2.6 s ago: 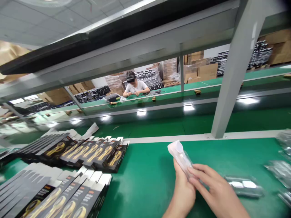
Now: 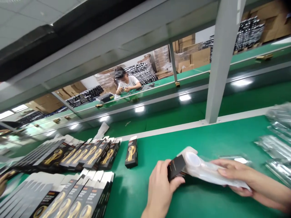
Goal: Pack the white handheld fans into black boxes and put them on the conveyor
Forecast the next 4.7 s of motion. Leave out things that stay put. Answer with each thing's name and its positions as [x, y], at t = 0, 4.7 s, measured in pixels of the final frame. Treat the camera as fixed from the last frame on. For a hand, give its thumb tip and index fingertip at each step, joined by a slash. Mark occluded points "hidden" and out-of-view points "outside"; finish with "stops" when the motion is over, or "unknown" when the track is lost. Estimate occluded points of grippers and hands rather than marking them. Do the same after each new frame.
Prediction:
black fan box: [175, 168] [175, 123]
white wrapped handheld fan: [102, 131] [174, 157]
left hand: [184, 179]/[172, 162] [175, 156]/[169, 146]
right hand: [218, 168]/[209, 166] [190, 155]/[188, 147]

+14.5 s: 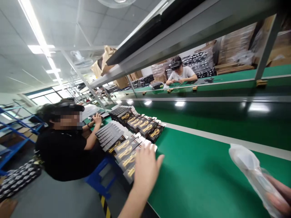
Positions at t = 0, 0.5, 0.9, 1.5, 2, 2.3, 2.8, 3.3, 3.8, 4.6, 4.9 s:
black fan box: [143, 163] [160, 177] [174, 188] [211, 201] [216, 206] [217, 207] [222, 216] [222, 207] [209, 186] [220, 208] [219, 204]
left hand: [163, 159]/[158, 148] [167, 188]/[161, 163] [176, 200]/[172, 178] outside/[212, 191] outside/[219, 198] outside/[220, 199] outside/[225, 203] outside/[219, 195] [217, 212]/[201, 178] outside/[211, 194] outside/[210, 192]

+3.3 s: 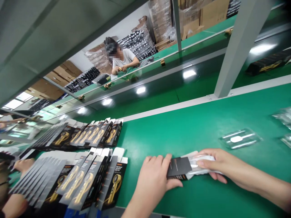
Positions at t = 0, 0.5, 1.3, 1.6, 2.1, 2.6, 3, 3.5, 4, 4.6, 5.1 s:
white wrapped handheld fan: [201, 165] [212, 147] [199, 163] [196, 162] [192, 161] [211, 144] [182, 152] [190, 162] [191, 161] [166, 147] [159, 145]
clear plastic accessory packet: [202, 162] [219, 144] [197, 164] [195, 163] [191, 161] [217, 140] [191, 151] [193, 159] [176, 155] [159, 151] [151, 148]
black fan box: [175, 168] [163, 161] [172, 173] [171, 171] [170, 168] [159, 160] [152, 161] [159, 170] [171, 169] [160, 174] [158, 176]
left hand: [186, 191]/[173, 160] [173, 176]/[160, 155] [186, 191]/[167, 165] [185, 189]/[166, 163] [182, 184]/[165, 161] [170, 172]/[156, 156] [163, 168]/[150, 155] [175, 188]/[158, 163] [185, 189]/[166, 162] [158, 167]/[156, 152] [151, 163]/[154, 153]
right hand: [196, 162]/[192, 163] [218, 143]/[211, 144] [196, 165]/[191, 159] [191, 163]/[187, 159] [188, 162]/[182, 159] [215, 138]/[206, 138] [192, 148]/[189, 155] [193, 159]/[190, 157] [188, 167]/[180, 165] [181, 162]/[172, 143] [176, 165]/[168, 146]

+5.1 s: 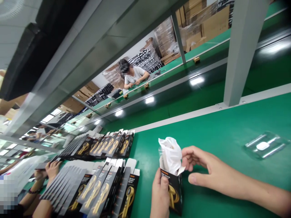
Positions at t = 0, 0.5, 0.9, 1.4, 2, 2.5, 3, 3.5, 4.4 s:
white wrapped handheld fan: [170, 156] [198, 162] [205, 165] [205, 167] [204, 164] [208, 168] [206, 164] [213, 164] [216, 167]
clear plastic accessory packet: [163, 159] [193, 160] [200, 164] hidden hidden hidden hidden hidden [211, 164]
black fan box: [172, 189] [176, 174] [182, 173] [188, 175] [186, 169] [190, 172] [190, 173] [190, 172] [192, 171]
left hand: [163, 174]/[166, 164] [189, 191]/[172, 164] [195, 190]/[177, 164] [201, 191]/[182, 165] [199, 185]/[181, 161] [199, 188]/[182, 162] [199, 192]/[184, 164] [202, 190]/[184, 164] [204, 186]/[187, 163]
right hand: [189, 177]/[180, 158] [198, 162]/[191, 151] [199, 163]/[202, 164] [199, 173]/[198, 170] [201, 169]/[194, 163] [208, 177]/[195, 166] [205, 174]/[201, 167] [211, 172]/[205, 164] [224, 158]/[217, 152]

